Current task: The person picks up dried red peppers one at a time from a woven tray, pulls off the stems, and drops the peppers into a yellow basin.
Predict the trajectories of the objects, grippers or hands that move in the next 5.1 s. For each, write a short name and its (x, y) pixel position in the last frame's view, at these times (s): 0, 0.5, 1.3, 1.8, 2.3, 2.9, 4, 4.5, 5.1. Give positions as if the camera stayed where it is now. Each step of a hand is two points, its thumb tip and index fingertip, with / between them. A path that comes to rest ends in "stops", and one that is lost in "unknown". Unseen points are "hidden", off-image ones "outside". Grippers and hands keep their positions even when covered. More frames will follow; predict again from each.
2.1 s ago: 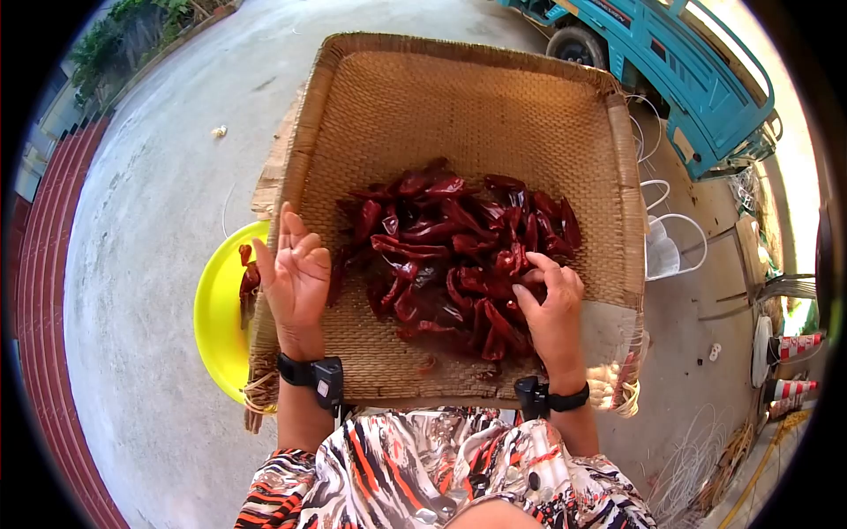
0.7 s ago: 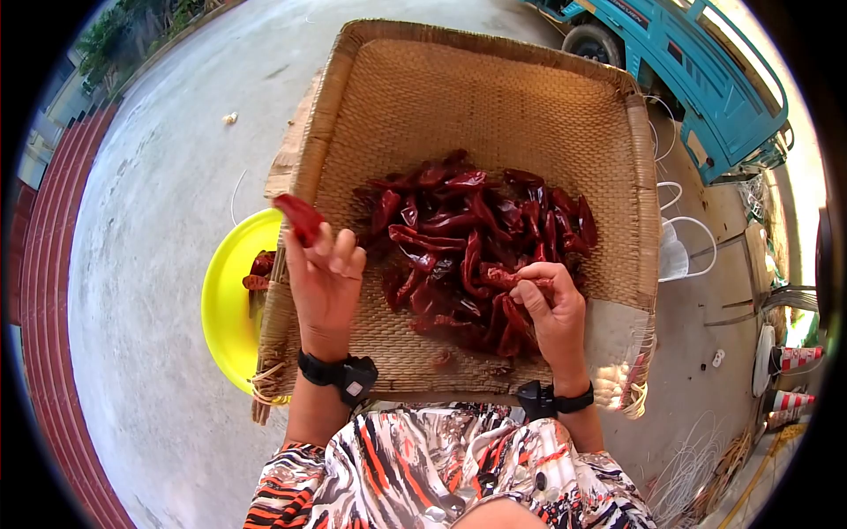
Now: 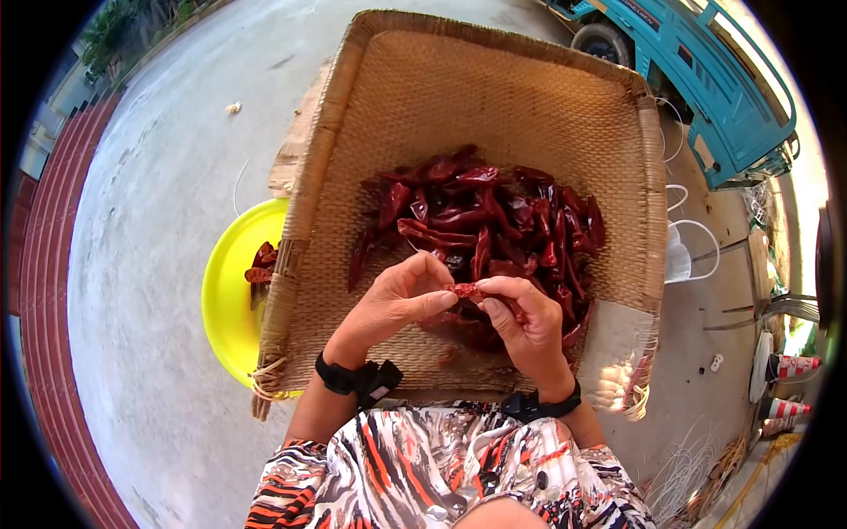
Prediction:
dried red pepper: (474, 292) (354, 233) hidden hidden hidden hidden hidden hidden hidden
dried red pepper: (507, 270) (507, 270) (511, 315) (489, 307) (235, 234) hidden hidden hidden hidden
dried red pepper: hidden hidden hidden hidden (548, 330) (525, 339) hidden hidden hidden
dried red pepper: hidden hidden hidden hidden hidden hidden (567, 308) (528, 332) (279, 205)
left hand: (453, 296)/(449, 286) (362, 261)/(385, 257) (476, 331)/(486, 306) (452, 316)/(452, 307) (239, 239)/(257, 215) (512, 344)/(513, 321) (287, 231)/(293, 220) (527, 332)/(519, 329) (267, 234)/(282, 228)
right hand: (486, 299)/(485, 285) (544, 284)/(549, 266) (509, 328)/(516, 304) (490, 325)/(494, 306) (541, 321)/(552, 306) (536, 337)/(538, 331) (562, 313)/(571, 304) (533, 348)/(540, 343) (591, 330)/(591, 316)

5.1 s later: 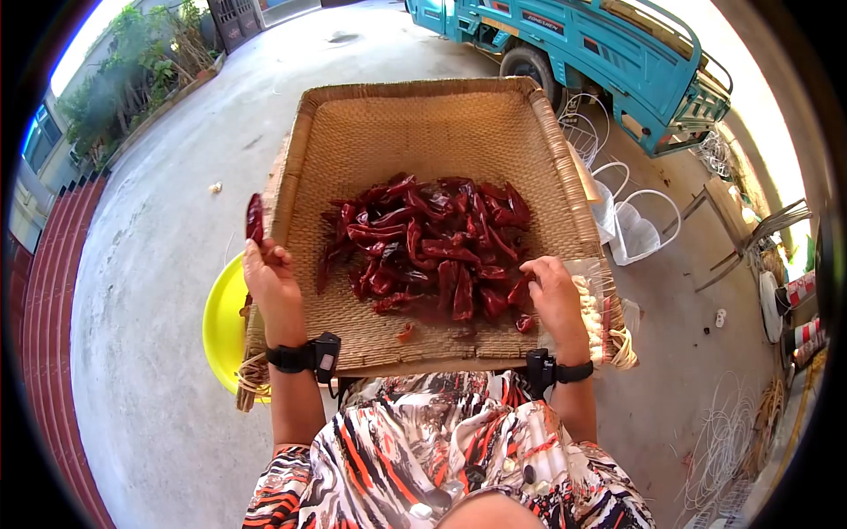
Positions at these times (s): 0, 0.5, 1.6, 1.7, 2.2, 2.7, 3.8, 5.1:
dried red pepper: (520, 287) (495, 269) (222, 237) (226, 265) hidden hidden hidden hidden
dried red pepper: (525, 323) (525, 323) (520, 317) (521, 315) (491, 296) (395, 230) hidden hidden
dried red pepper: (463, 294) (463, 294) (463, 294) (463, 294) (463, 294) (463, 294) hidden (485, 286)
left hand: (247, 241)/(258, 238) (404, 261)/(408, 249) (231, 255)/(243, 248) (245, 251)/(253, 248) (471, 304)/(470, 290) (381, 239)/(391, 241) (457, 303)/(457, 298) (428, 283)/(433, 281)
right hand: (533, 284)/(527, 270) (507, 284)/(507, 270) (518, 321)/(525, 306) (516, 320)/(523, 306) (491, 295)/(496, 290) (484, 294)/(486, 283) (477, 276)/(486, 253) (503, 306)/(507, 294)

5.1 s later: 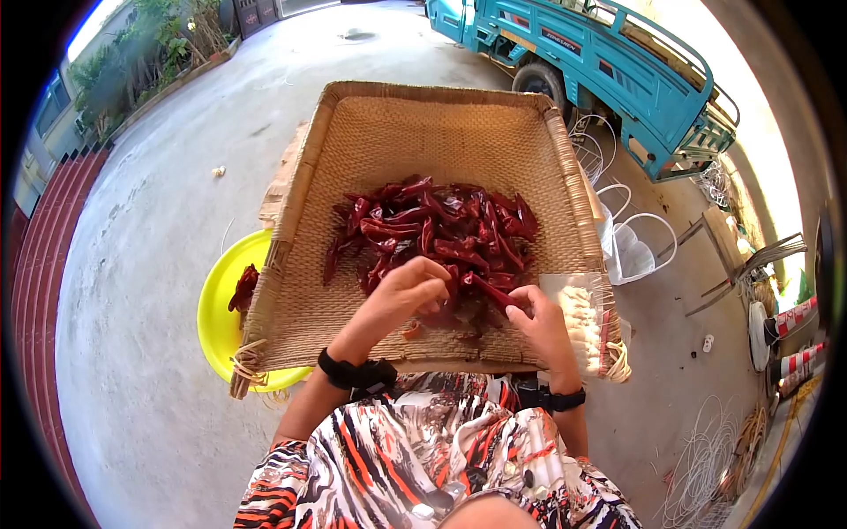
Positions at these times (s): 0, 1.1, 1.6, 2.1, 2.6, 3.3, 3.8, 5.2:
dried red pepper: (492, 291) (478, 295) (385, 210) hidden hidden hidden hidden hidden
dried red pepper: hidden hidden (501, 281) (496, 285) (498, 289) (469, 310) (285, 209) hidden
dried red pepper: hidden hidden hidden hidden hidden hidden (474, 292) (317, 217)
left hand: (442, 282)/(446, 281) (466, 296)/(462, 291) (365, 231)/(367, 229) (314, 230)/(319, 221) (459, 304)/(462, 296) (466, 302)/(470, 301) (272, 224)/(279, 221) (328, 225)/(335, 225)
right hand: (510, 311)/(513, 300) (505, 292)/(498, 286) (527, 283)/(523, 277) (502, 295)/(506, 276) (500, 296)/(505, 285) (479, 314)/(474, 308) (487, 293)/(490, 280) (473, 290)/(475, 280)

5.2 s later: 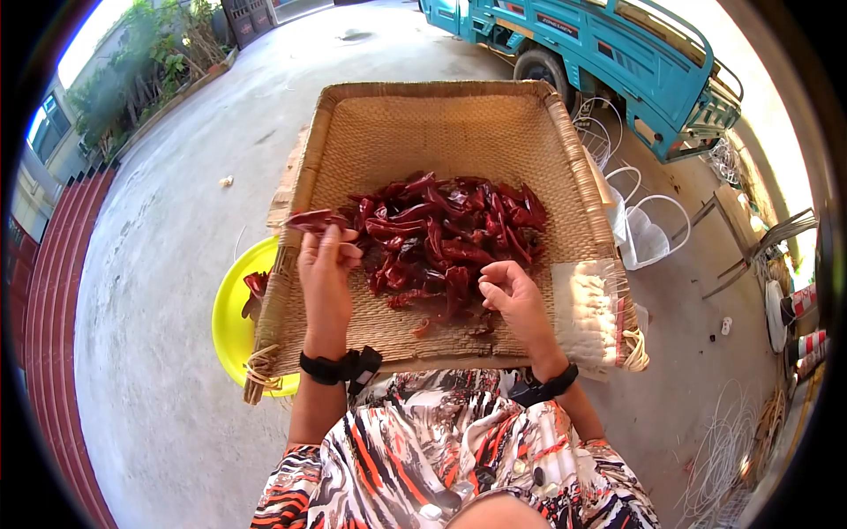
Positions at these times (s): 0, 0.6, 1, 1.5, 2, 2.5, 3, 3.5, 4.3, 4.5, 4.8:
dried red pepper: (457, 287) (461, 279) (454, 283) (277, 219) hidden hidden hidden hidden hidden hidden hidden
dried red pepper: (467, 253) (467, 253) (467, 253) (468, 249) (453, 260) (359, 210) hidden hidden hidden hidden hidden
dried red pepper: hidden hidden hidden hidden hidden hidden (470, 267) (441, 275) hidden hidden hidden
dried red pepper: hidden hidden hidden hidden hidden hidden hidden hidden (437, 276) (432, 271) (419, 277)
left hand: (329, 228)/(337, 228) (438, 275)/(432, 257) (448, 280)/(449, 284) (275, 238)/(277, 236) (416, 261)/(417, 242) (324, 227)/(334, 228) (295, 233)/(296, 223) (420, 273)/(427, 268) (291, 241)/(295, 234) (365, 244)/(369, 237) (395, 258)/(403, 257)
right hand: (481, 284)/(484, 274) (458, 296)/(465, 270) (456, 299)/(458, 291) (486, 266)/(492, 244) (478, 271)/(475, 258) (496, 264)/(498, 253) (472, 276)/(469, 261) (466, 273)/(463, 267) (441, 285)/(438, 265) (445, 278)/(444, 265) (449, 279)/(442, 268)

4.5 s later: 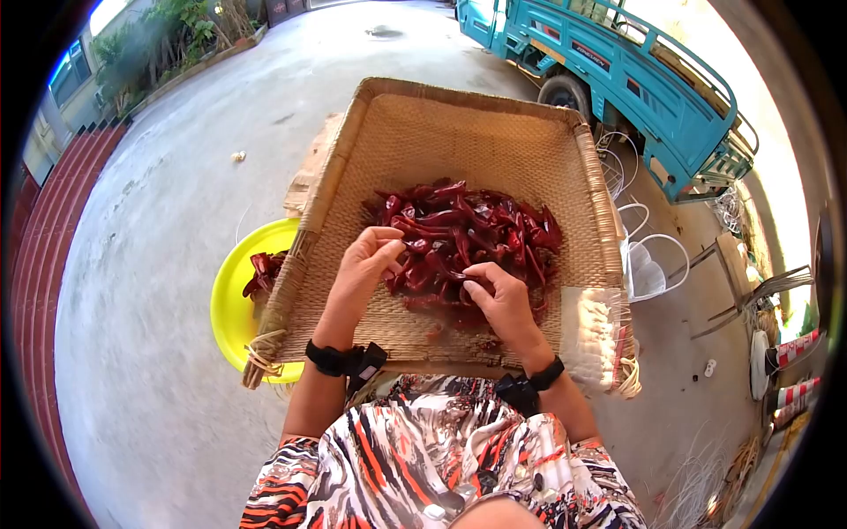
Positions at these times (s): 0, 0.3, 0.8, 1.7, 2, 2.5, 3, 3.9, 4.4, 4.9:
dried red pepper: (457, 278) (446, 281) (434, 262) hidden hidden hidden hidden hidden hidden hidden
dried red pepper: hidden hidden hidden (438, 291) (450, 273) (256, 223) hidden hidden hidden hidden
dried red pepper: hidden hidden hidden hidden hidden hidden (463, 288) (375, 202) hidden hidden
left hand: (397, 241)/(400, 235) (426, 259)/(432, 259) (415, 243)/(419, 256) (412, 258)/(414, 250) (433, 280)/(436, 272) (264, 226)/(279, 218) (414, 252)/(419, 244) (348, 220)/(356, 222) (368, 232)/(369, 225) (422, 263)/(426, 260)
right hand: (469, 286)/(469, 273) (475, 287)/(469, 276) (465, 302)/(459, 291) (459, 296)/(461, 291) (466, 288)/(466, 281) (469, 295)/(473, 284) (480, 284)/(477, 278) (491, 279)/(491, 269) (477, 297)/(474, 284) (480, 292)/(477, 285)

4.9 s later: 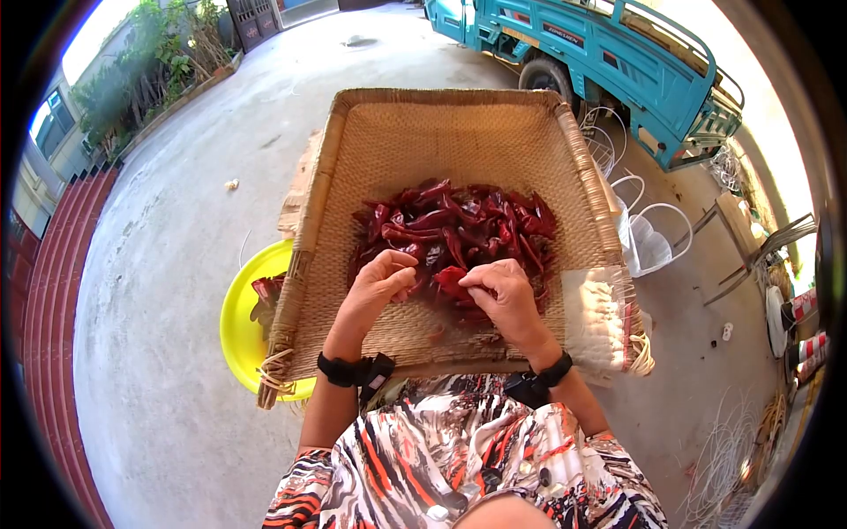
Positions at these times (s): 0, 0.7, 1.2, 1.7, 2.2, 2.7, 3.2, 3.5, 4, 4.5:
dried red pepper: (451, 282) (433, 278) (284, 240) hidden hidden hidden hidden hidden hidden hidden
dried red pepper: hidden hidden (455, 246) (455, 245) (433, 266) (432, 285) (307, 236) hidden hidden hidden
left hand: (412, 268)/(416, 264) (414, 269)/(416, 270) (280, 252)/(288, 245) (390, 256)/(395, 251) (409, 258)/(418, 254) (410, 266)/(417, 271) (293, 251)/(294, 245) (306, 248)/(289, 245) (326, 245)/(320, 236) (357, 294)/(355, 262)
right hand: (473, 289)/(469, 282) (460, 290)/(455, 275) (466, 284)/(469, 259) (466, 275)/(466, 268) (459, 294)/(458, 287) (457, 296)/(454, 289) (495, 268)/(500, 250) (483, 285)/(485, 263) (481, 287)/(483, 268) (481, 288)/(481, 273)

